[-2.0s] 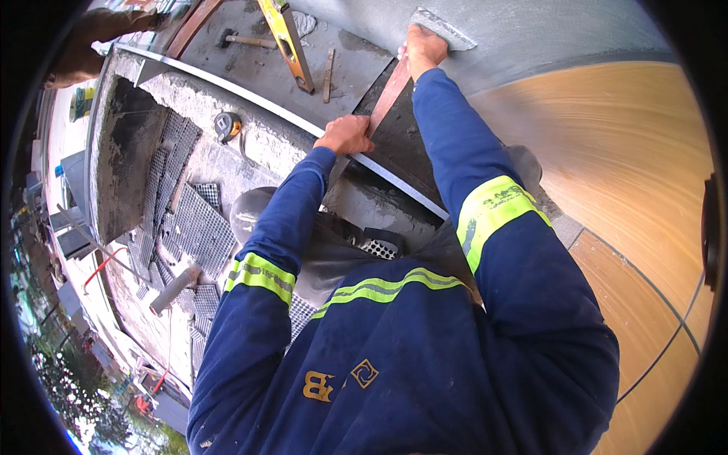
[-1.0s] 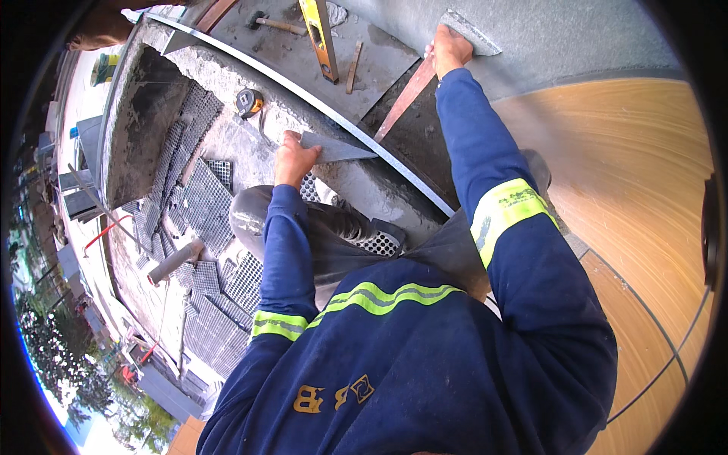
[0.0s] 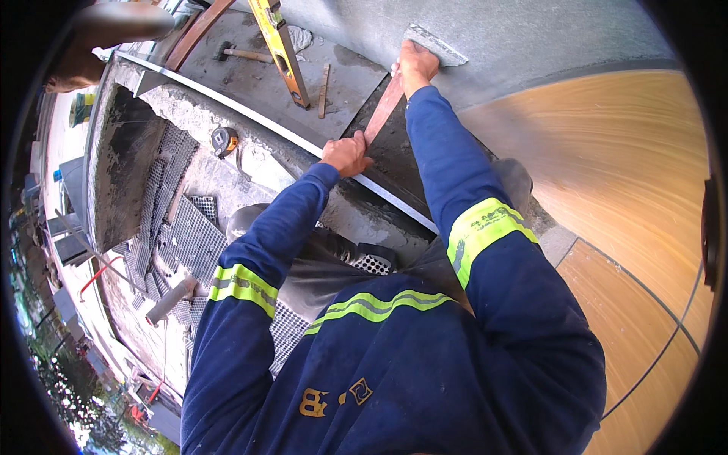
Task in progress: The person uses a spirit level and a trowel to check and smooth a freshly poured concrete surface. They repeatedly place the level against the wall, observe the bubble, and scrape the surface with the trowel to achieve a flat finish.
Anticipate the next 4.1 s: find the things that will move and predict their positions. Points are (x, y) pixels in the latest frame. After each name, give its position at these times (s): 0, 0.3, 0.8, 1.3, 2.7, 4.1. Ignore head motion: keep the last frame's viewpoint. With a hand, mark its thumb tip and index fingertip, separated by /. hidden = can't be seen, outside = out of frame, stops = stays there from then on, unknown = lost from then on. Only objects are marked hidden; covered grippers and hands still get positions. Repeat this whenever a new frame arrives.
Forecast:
left hand: (368, 158)/(356, 142) (364, 156)/(356, 143) (370, 163)/(358, 144) (366, 162)/(358, 146) (381, 123)/(371, 151) (375, 124)/(364, 154)
right hand: (406, 43)/(401, 47) (410, 43)/(404, 49) (407, 45)/(408, 49) (407, 44)/(407, 49) (408, 43)/(407, 49) (374, 17)/(384, 28)

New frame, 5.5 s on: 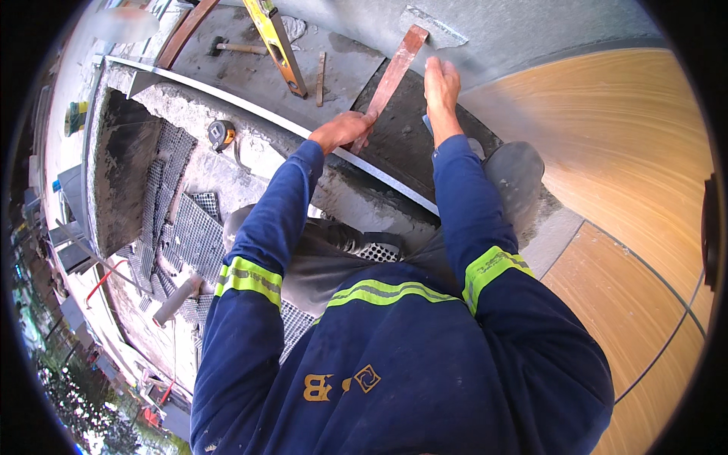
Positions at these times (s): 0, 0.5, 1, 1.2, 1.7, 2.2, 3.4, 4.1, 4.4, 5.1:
reddish wooden slat: (394, 77) (383, 88) stops
large gray triangular stone wedge: (262, 158) (262, 158) (278, 176) (260, 171) (340, 105) (412, 117) (448, 103) (323, 197) (342, 177) (347, 173)
left hand: (377, 110)/(369, 133) (262, 125)/(243, 132) (282, 150)/(252, 141) (266, 139)/(249, 138) (336, 79)/(315, 66) (268, 48)/(270, 49) (275, 61)/(270, 59) (338, 197)/(325, 182) (350, 181)/(340, 167) (351, 182)/(342, 174)
right hand: (432, 59)/(431, 69) (420, 81)/(410, 84) (434, 76)/(427, 75) (418, 72)/(416, 73) (348, 121)/(344, 103) (411, 114)/(411, 117) (452, 103)/(446, 98) (375, 150)/(369, 124) (384, 159)/(381, 150) (382, 162)/(380, 161)

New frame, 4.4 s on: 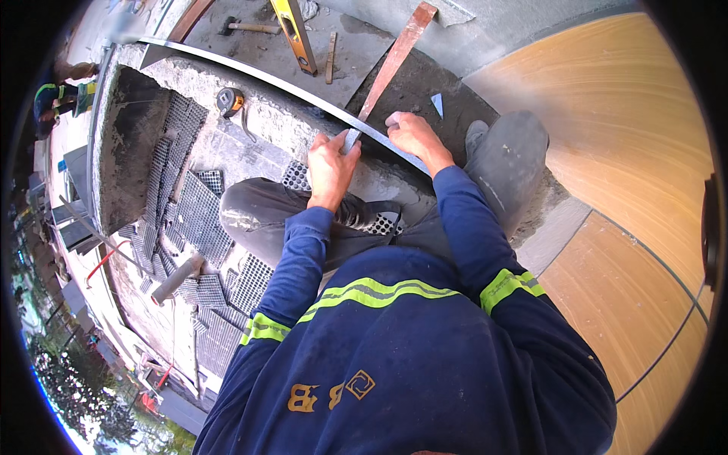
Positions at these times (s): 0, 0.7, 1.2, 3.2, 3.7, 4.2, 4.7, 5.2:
small blue-gray stone shard: (437, 104) (437, 104) (435, 97) hidden hidden (397, 93) (367, 115) (370, 123)
left hand: (358, 147)/(348, 133) (359, 152)/(350, 144) (319, 89)/(293, 78) (182, 86)/(178, 83) (197, 89)/(192, 86) (244, 64)/(237, 59) (252, 73)/(245, 69) (241, 87)/(230, 81)
right hand: (393, 130)/(390, 122) (391, 133)/(389, 133) (422, 100)/(425, 103) unknown

